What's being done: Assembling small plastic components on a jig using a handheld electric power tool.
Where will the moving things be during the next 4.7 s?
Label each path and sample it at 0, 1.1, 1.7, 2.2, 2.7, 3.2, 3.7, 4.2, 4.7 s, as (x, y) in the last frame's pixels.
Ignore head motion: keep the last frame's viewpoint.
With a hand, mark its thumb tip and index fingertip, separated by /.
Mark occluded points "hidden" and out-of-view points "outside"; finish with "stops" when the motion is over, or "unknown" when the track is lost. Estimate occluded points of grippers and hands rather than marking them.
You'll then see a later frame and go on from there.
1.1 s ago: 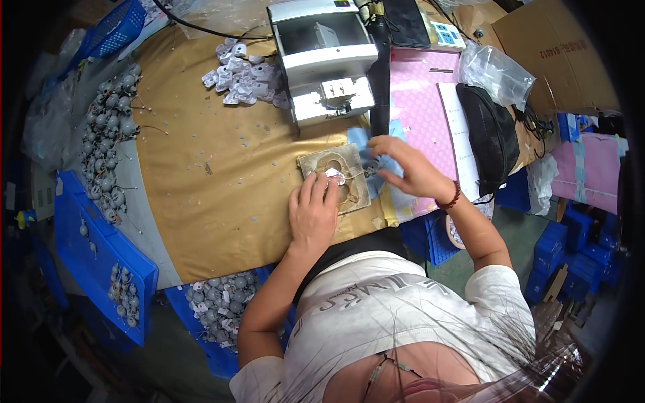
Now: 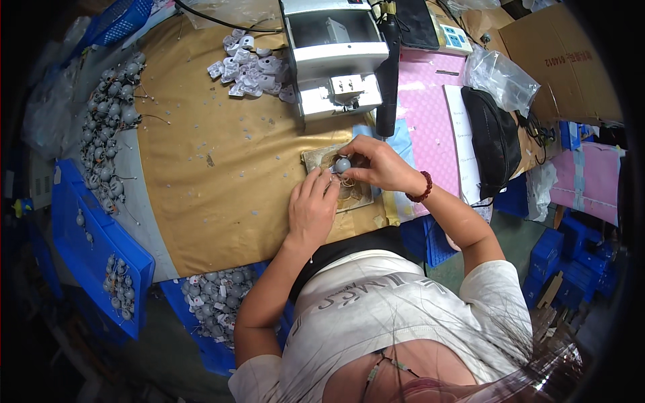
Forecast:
black electric screwdriver: (388, 79) (431, 61) (382, 62) (393, 122) (400, 150) (403, 180) (408, 73) (390, 76) (390, 76)
left hand: (330, 197)/(335, 181) (340, 181)/(336, 163) (341, 180)/(336, 163) (336, 180)/(334, 165) (337, 182)/(335, 162) (337, 183)/(334, 162) (338, 182)/(334, 164) stops
right hand: (347, 176)/(342, 154) (387, 55)/(409, 16) (335, 110)/(338, 56) (336, 160)/(346, 100) (341, 179)/(341, 135) (349, 186)/(352, 168) (396, 91)/(399, 79) (347, 161)/(347, 157) (360, 144)/(354, 137)

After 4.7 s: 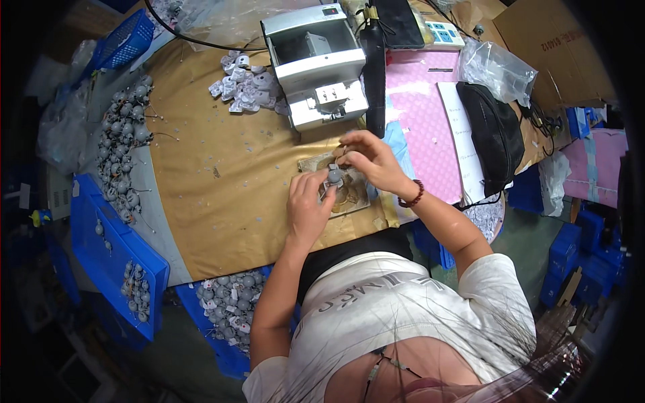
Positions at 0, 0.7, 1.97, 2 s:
left hand: (331, 189)/(325, 173) (210, 210)/(205, 198) (323, 191)/(312, 168) (318, 190)/(305, 166)
right hand: (350, 149)/(344, 143) (382, 114)/(374, 99) (345, 189)/(341, 181) (343, 189)/(339, 182)

